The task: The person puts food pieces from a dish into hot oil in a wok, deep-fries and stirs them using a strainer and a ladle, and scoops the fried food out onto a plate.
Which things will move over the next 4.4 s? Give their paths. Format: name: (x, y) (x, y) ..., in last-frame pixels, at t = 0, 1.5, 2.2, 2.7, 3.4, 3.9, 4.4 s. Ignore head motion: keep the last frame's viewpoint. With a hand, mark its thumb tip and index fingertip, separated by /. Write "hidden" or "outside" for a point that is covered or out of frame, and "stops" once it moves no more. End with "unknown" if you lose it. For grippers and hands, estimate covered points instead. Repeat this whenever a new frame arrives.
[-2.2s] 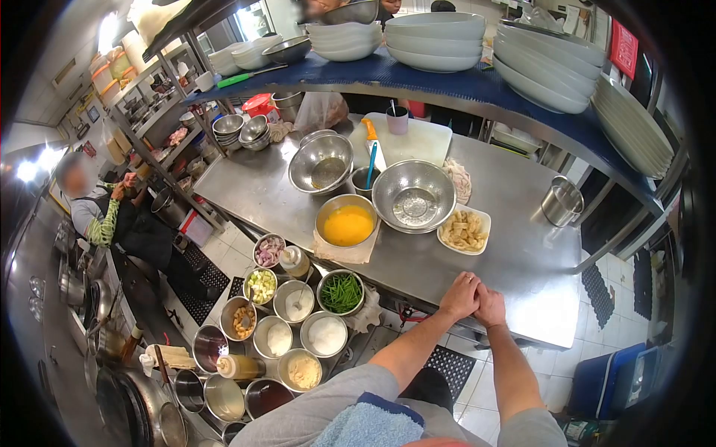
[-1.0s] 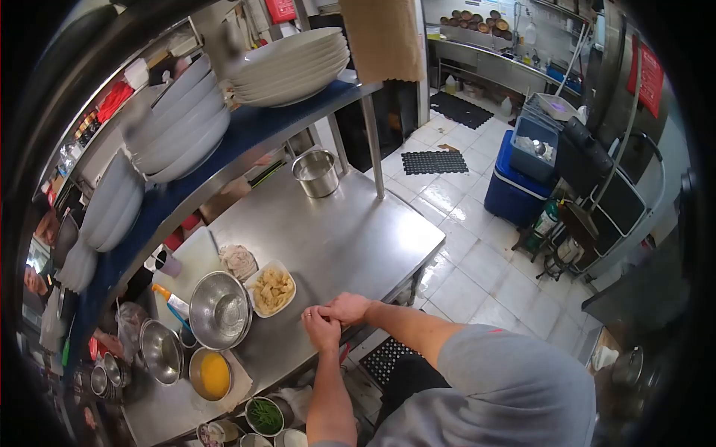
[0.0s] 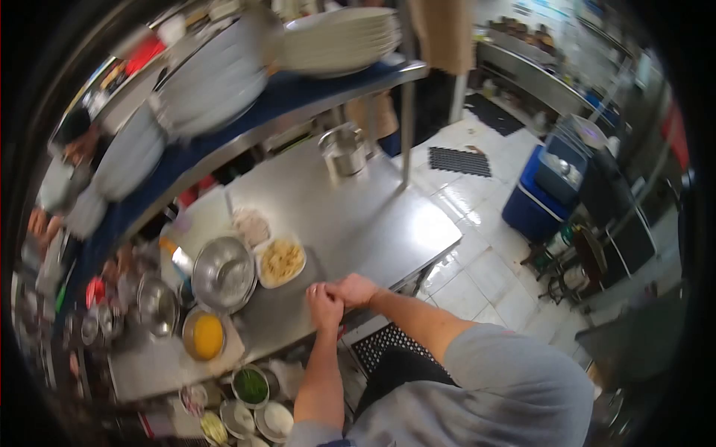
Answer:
white square dish: (281, 261) (317, 330) hidden hidden hidden hidden (351, 413)
battered food pieces: (282, 261) (319, 328) hidden hidden hidden hidden hidden
left hand: (335, 290)/(329, 288) (325, 357)/(318, 351) unknown
right hand: (336, 301)/(331, 291) (333, 270)/(334, 273) (325, 273)/(324, 271) (322, 290)/(322, 285) (322, 281)/(322, 275) (320, 280)/(317, 274) (330, 277)/(333, 277)

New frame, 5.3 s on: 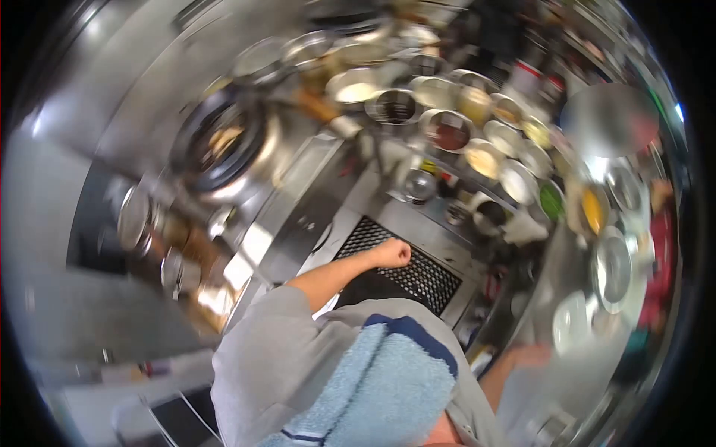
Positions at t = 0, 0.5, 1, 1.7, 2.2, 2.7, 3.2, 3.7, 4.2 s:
mesh strainer with wooden handle: (134, 218) (134, 218) (134, 218) (134, 218) (134, 218) (133, 218) (120, 211) (135, 216) (134, 218)
large perforated metal skimmer: hidden hidden hidden hidden (129, 228) (129, 228) (133, 150) (184, 125) (182, 120)
left hand: (408, 261)/(407, 260) (276, 181)/(271, 184) (275, 159)/(270, 161) (308, 205)/(308, 202) (163, 256)/(160, 258) (152, 271)/(157, 271) (139, 269)/(142, 268) (144, 282)/(154, 259) (281, 289)/(269, 296)
right hand: (538, 345)/(544, 345) (554, 342)/(557, 343) (550, 338)/(553, 340) (533, 285)/(539, 282) (301, 194)/(296, 191) (148, 247)/(156, 261) (200, 166)/(195, 161) (268, 107)/(261, 101) (259, 107)/(253, 101)

